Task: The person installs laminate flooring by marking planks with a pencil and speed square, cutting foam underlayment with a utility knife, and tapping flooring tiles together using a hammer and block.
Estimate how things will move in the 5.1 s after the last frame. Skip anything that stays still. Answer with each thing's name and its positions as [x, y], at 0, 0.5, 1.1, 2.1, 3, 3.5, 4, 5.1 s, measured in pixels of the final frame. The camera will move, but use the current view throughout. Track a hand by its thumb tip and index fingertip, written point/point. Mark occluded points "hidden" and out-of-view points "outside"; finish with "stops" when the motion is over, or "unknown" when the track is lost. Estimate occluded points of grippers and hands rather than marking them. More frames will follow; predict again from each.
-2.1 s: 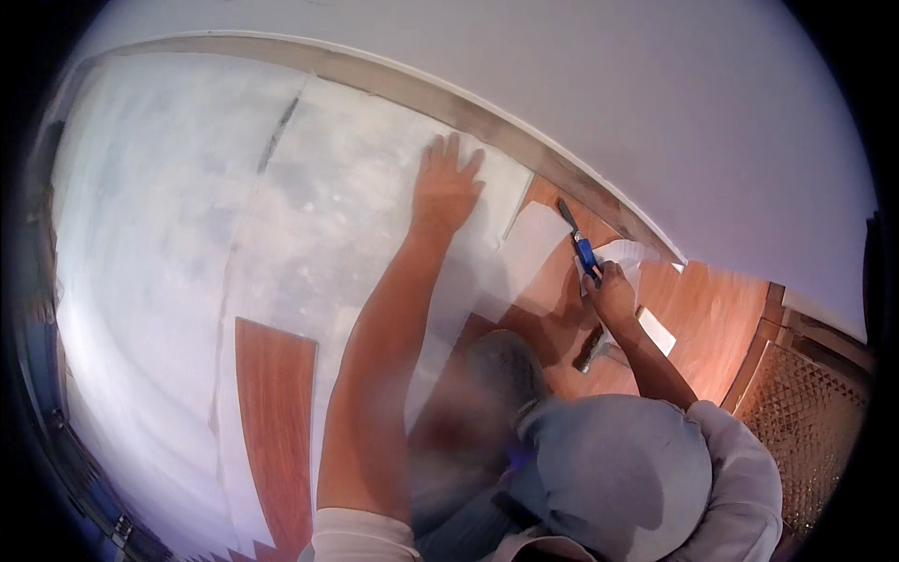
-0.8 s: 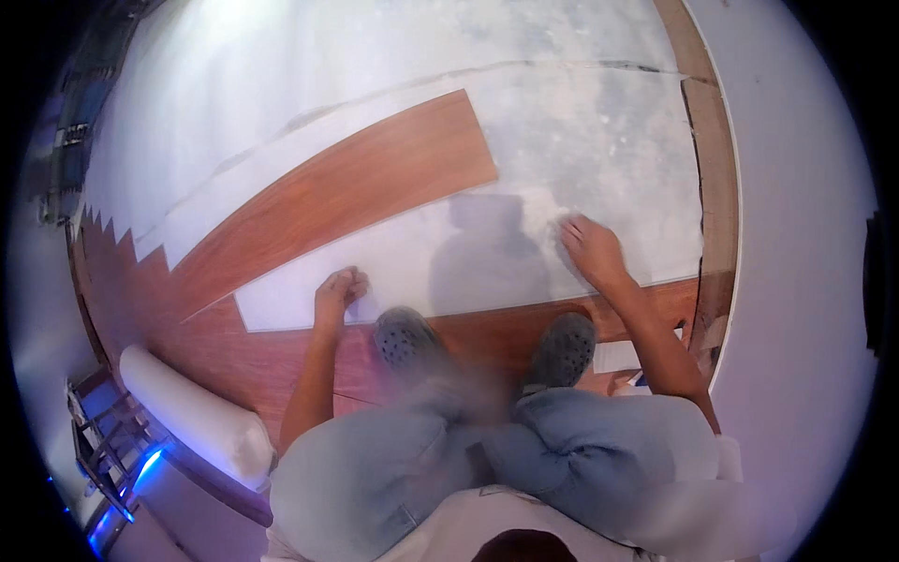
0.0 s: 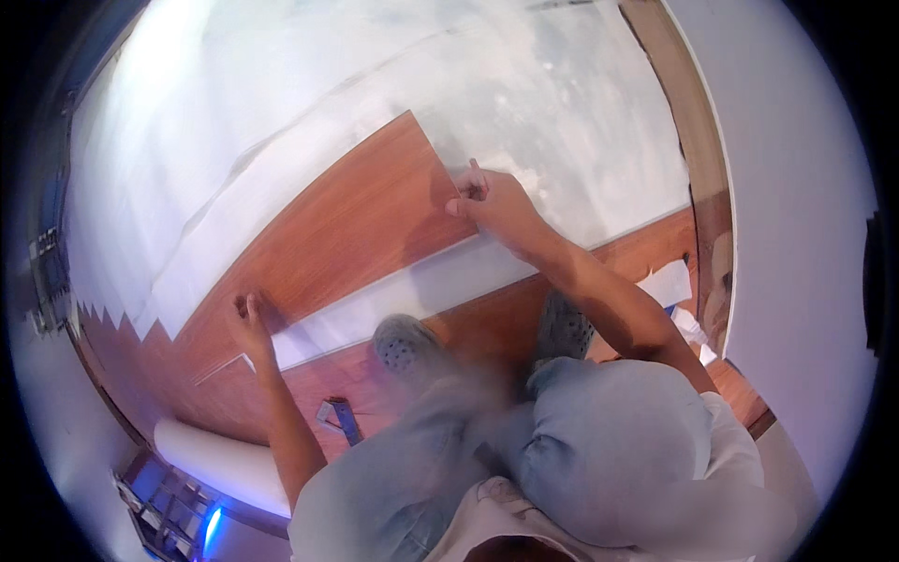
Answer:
wood-grain laminate plank: [334, 242] [381, 269] [374, 287] [379, 280] [437, 248] [476, 225] [491, 218] [503, 220]
red pencil: [476, 174] [565, 248] [558, 227] [584, 219] [628, 201] [629, 217] [617, 241] [625, 234]
left hand: [247, 295]/[242, 294] [262, 274]/[250, 288] [246, 294]/[228, 310] [251, 284]/[233, 303] [322, 254]/[304, 267] [346, 237]/[343, 254] [374, 232]/[365, 246] [404, 228]/[393, 237]
right hand: [452, 207]/[455, 202] [524, 273]/[528, 265] [518, 239]/[506, 221] [537, 225]/[517, 195] [612, 208]/[614, 209] [631, 220]/[648, 204] [615, 243]/[638, 224] [626, 240]/[646, 222]

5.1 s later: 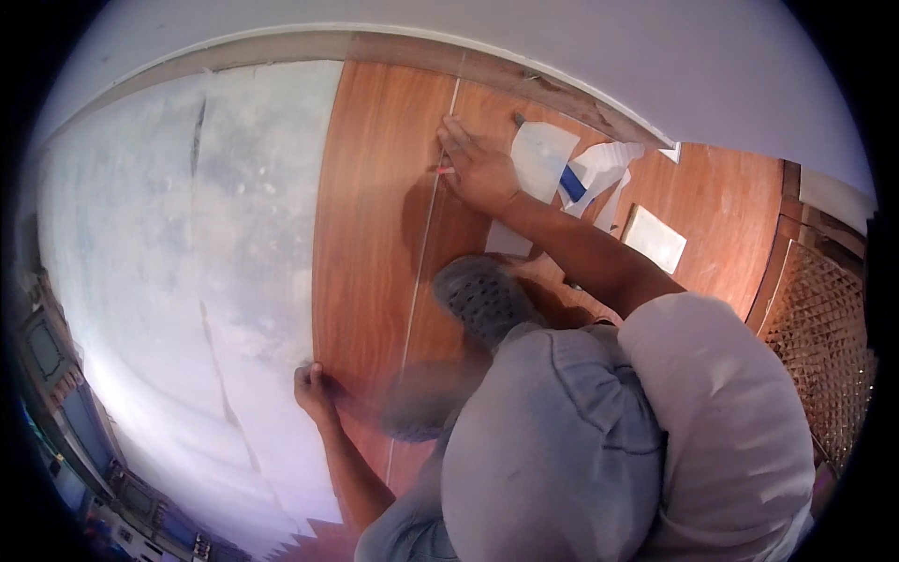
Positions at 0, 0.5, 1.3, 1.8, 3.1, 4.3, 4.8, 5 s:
wood-grain laminate plank: [368, 267] [368, 270] [368, 275] [371, 276] [353, 471] stops
red pencil: [442, 170] [446, 172] [446, 173] [446, 176] hidden [289, 450] [369, 476] [368, 470]
left hand: [316, 364]/[319, 374] [317, 363]/[319, 375] [316, 364]/[318, 377] [315, 366]/[318, 376] [393, 448]/[387, 455] [373, 450]/[372, 464] [389, 462]/[378, 464] [389, 465]/[380, 463]
right hand: [451, 171]/[446, 134] [450, 172]/[446, 134] [450, 171]/[445, 134] [451, 174]/[445, 135] [427, 107]/[427, 87] [298, 455]/[299, 443] [374, 480]/[373, 478] [371, 475]/[368, 471]

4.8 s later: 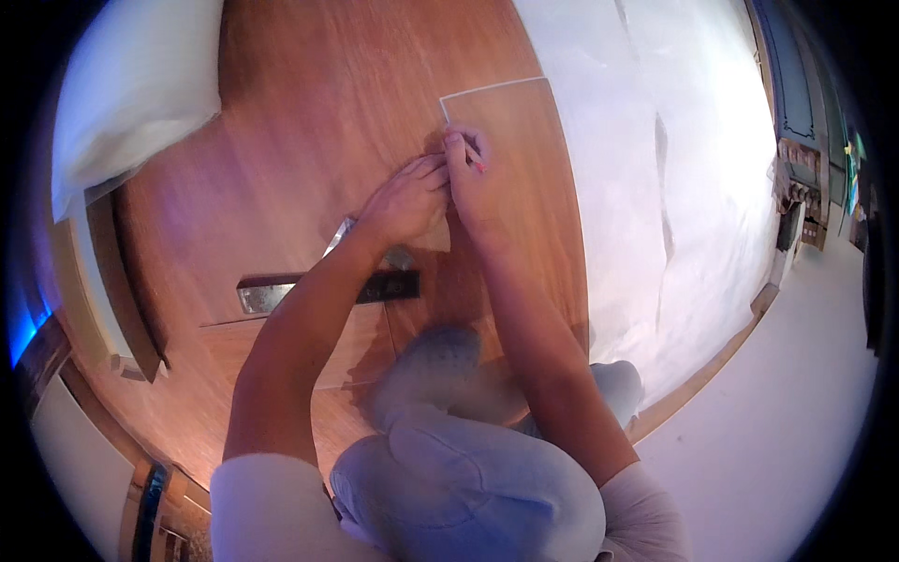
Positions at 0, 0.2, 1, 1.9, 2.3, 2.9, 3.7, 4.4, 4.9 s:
red pencil: [473, 156] [470, 157] [468, 153] [470, 153] [467, 191] [497, 176] [595, 136] stops
metal try square: [343, 230] [343, 230] [343, 230] [343, 230] [343, 230] [419, 167] [516, 112] stops
left hand: [443, 203]/[455, 179] [446, 203]/[454, 186] [442, 203]/[454, 184] [443, 203]/[455, 187] [408, 185]/[426, 171] [444, 254]/[465, 235] [512, 177]/[516, 141] stops
right hand: [454, 138]/[453, 135] [457, 138]/[460, 137] [456, 136]/[457, 136] [458, 134]/[460, 134] [436, 216]/[441, 196] [464, 194]/[476, 177] [561, 142]/[575, 132] stops

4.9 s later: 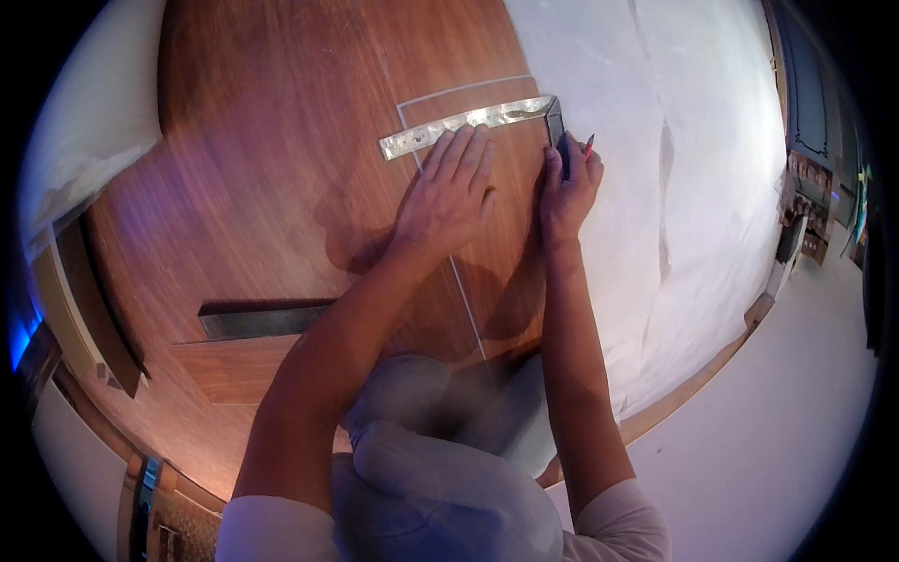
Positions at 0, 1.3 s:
red pencil: [589, 146] [483, 95]
metal try square: [489, 117] [389, 144]
right hand: [550, 152]/[568, 137] [470, 99]/[474, 100]

